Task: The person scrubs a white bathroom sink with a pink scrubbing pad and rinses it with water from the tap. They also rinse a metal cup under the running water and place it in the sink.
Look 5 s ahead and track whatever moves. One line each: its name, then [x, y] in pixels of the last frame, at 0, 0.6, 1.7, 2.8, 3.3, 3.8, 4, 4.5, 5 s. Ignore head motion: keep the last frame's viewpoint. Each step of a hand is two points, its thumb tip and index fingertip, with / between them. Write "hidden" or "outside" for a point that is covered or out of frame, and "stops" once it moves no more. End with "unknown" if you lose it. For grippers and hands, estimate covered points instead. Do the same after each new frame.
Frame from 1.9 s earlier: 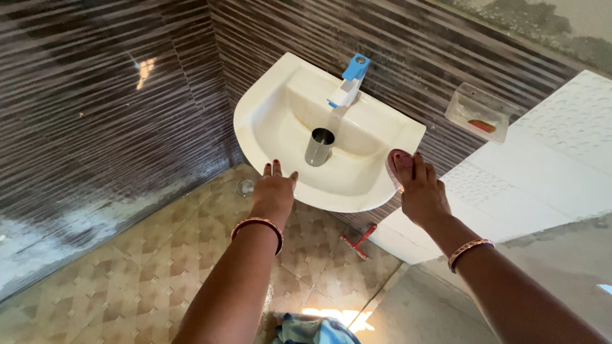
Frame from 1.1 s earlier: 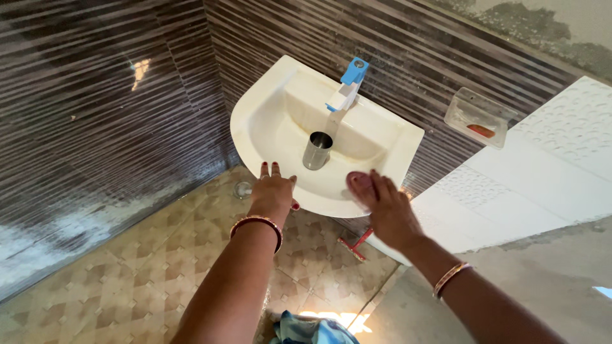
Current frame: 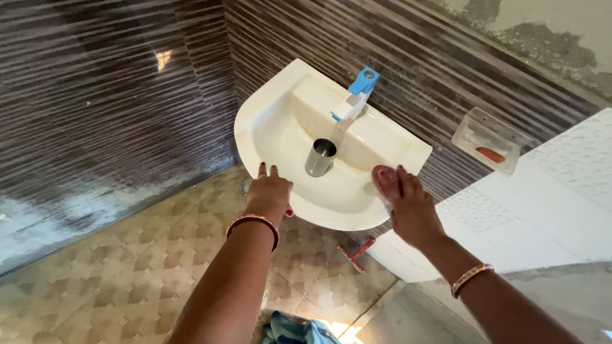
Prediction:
pink scrubbing brush: [385, 182] [359, 189] [343, 195] [330, 196] [333, 205] [276, 168] [282, 173] [271, 158] [313, 189]
left hand: [286, 216]/[290, 184] [313, 209]/[274, 162] [310, 231]/[281, 160] [312, 230]/[285, 162] [330, 238]/[327, 164] [291, 190]/[264, 146] [296, 188]/[271, 154] [277, 180]/[270, 160] [317, 211]/[313, 187]
right hand: [394, 213]/[389, 174] [378, 210]/[367, 180] [353, 201]/[341, 195] [343, 207]/[315, 187] [325, 230]/[324, 188] [351, 214]/[354, 195] [357, 203]/[356, 197] [356, 184]/[359, 193] [358, 180]/[361, 185]

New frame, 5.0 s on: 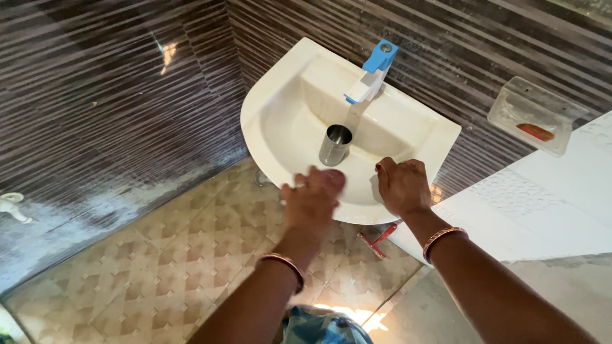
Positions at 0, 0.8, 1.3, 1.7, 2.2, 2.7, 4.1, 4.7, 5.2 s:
pink scrubbing brush: [330, 182] [304, 163] [271, 131] [276, 136] [275, 138] [268, 125] [255, 110] [292, 76] [261, 92]
left hand: [335, 205]/[329, 178] [299, 188]/[299, 162] [270, 151]/[268, 138] [281, 157]/[281, 131] [280, 161]/[279, 131] [275, 147]/[272, 119] [267, 129]/[256, 101] [295, 99]/[297, 69] [272, 112]/[264, 85]
right hand: [380, 169]/[382, 173] [379, 169]/[384, 174] [380, 165]/[385, 173] [378, 165]/[383, 172] [370, 175]/[371, 163] [330, 132]/[333, 122] [360, 75]/[362, 75] [356, 71]/[361, 70] [356, 67]/[360, 68]

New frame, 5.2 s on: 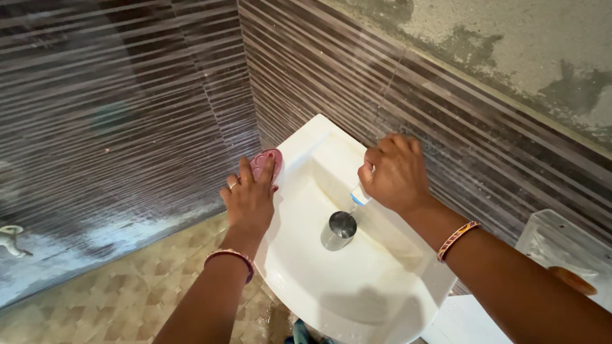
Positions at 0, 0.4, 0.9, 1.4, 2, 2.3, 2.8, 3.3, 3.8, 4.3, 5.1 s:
pink scrubbing brush: [266, 165] [282, 140] [307, 136] [338, 140] [247, 158] [259, 155] [354, 157] [338, 138] [279, 147] [271, 196] [258, 193]
left hand: [274, 187]/[270, 158] [287, 163]/[287, 135] [305, 158]/[305, 133] [341, 163]/[345, 135] [263, 174]/[246, 147] [272, 175]/[264, 146] [346, 191]/[359, 163] [339, 162]/[346, 134] [283, 168]/[286, 140] [287, 222]/[300, 193] [266, 219]/[265, 186]

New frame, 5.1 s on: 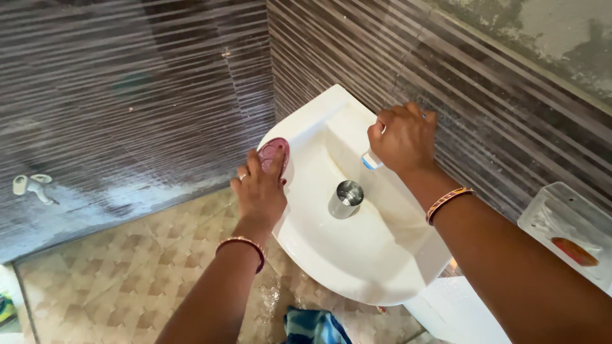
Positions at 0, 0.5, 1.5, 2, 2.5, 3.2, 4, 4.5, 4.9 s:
pink scrubbing brush: [274, 156] [267, 149] [289, 126] [357, 115] [281, 121] [275, 152] [295, 227] [357, 254] [414, 250]
metal cup: [345, 199] [345, 199] [312, 176] [354, 187] [344, 202] [346, 198] [346, 203] stops
left hand: [279, 181]/[280, 149] [272, 177]/[271, 141] [298, 146]/[296, 117] [358, 140]/[368, 114] [292, 140]/[284, 112] [279, 175]/[281, 144] [288, 257]/[284, 195] [290, 255]/[291, 204] [287, 255]/[288, 213]
right hand: [379, 123]/[382, 125] [342, 176]/[346, 162] [289, 149]/[315, 164] [334, 172]/[370, 178] [345, 213]/[358, 210] [352, 209]/[355, 200] [290, 208]/[306, 198] [357, 289]/[353, 246] [411, 285]/[413, 244]

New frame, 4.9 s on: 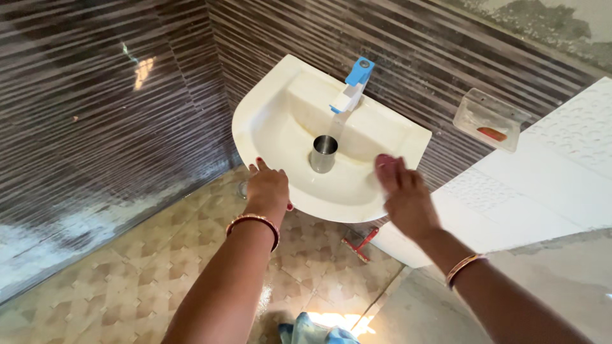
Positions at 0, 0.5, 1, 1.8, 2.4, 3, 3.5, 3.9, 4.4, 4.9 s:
pink scrubbing brush: [386, 171] [384, 164] [382, 153] [381, 121] [377, 145] [344, 196] [324, 186] hidden hidden hidden
left hand: [286, 208]/[277, 175] [278, 207]/[271, 180] [274, 199]/[268, 185] [272, 204]/[260, 178] [274, 205]/[266, 176] [310, 216]/[301, 176] [325, 199]/[324, 191] [291, 189]/[288, 177] [299, 179]/[294, 174] [330, 193]/[318, 189]
right hand: [391, 200]/[384, 166] [392, 189]/[381, 157] [395, 172]/[385, 144] [384, 144]/[375, 116] [391, 165]/[372, 139] [360, 213]/[340, 186] [358, 203]/[357, 179] [361, 180]/[361, 181] [362, 175]/[362, 174] [361, 174]/[362, 175]

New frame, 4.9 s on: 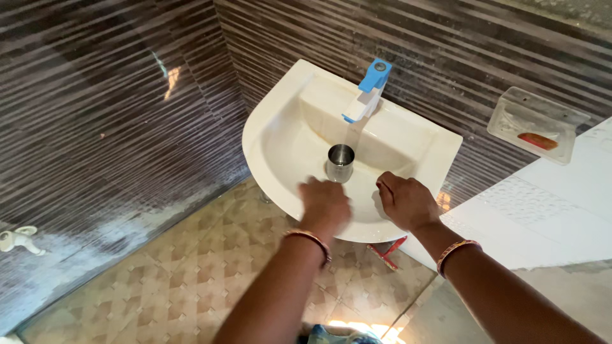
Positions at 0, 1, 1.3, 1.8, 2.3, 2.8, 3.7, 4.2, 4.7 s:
pink scrubbing brush: hidden hidden hidden [365, 206] [350, 199] [334, 193] [320, 188] [333, 194] [360, 208]
left hand: [346, 207]/[335, 202] [351, 207]/[340, 197] [345, 208]/[333, 194] [369, 209]/[352, 204] [304, 189]/[298, 170] [336, 208]/[337, 198] [331, 209]/[310, 180] [341, 241]/[308, 182] [313, 226]/[297, 200]
right hand: [381, 186]/[383, 186] [382, 185]/[385, 186] [382, 185]/[384, 185] [383, 183]/[385, 184] [384, 184]/[385, 184] [383, 183]/[386, 184] [377, 187]/[376, 181] [320, 219]/[347, 175] [374, 236]/[362, 201]

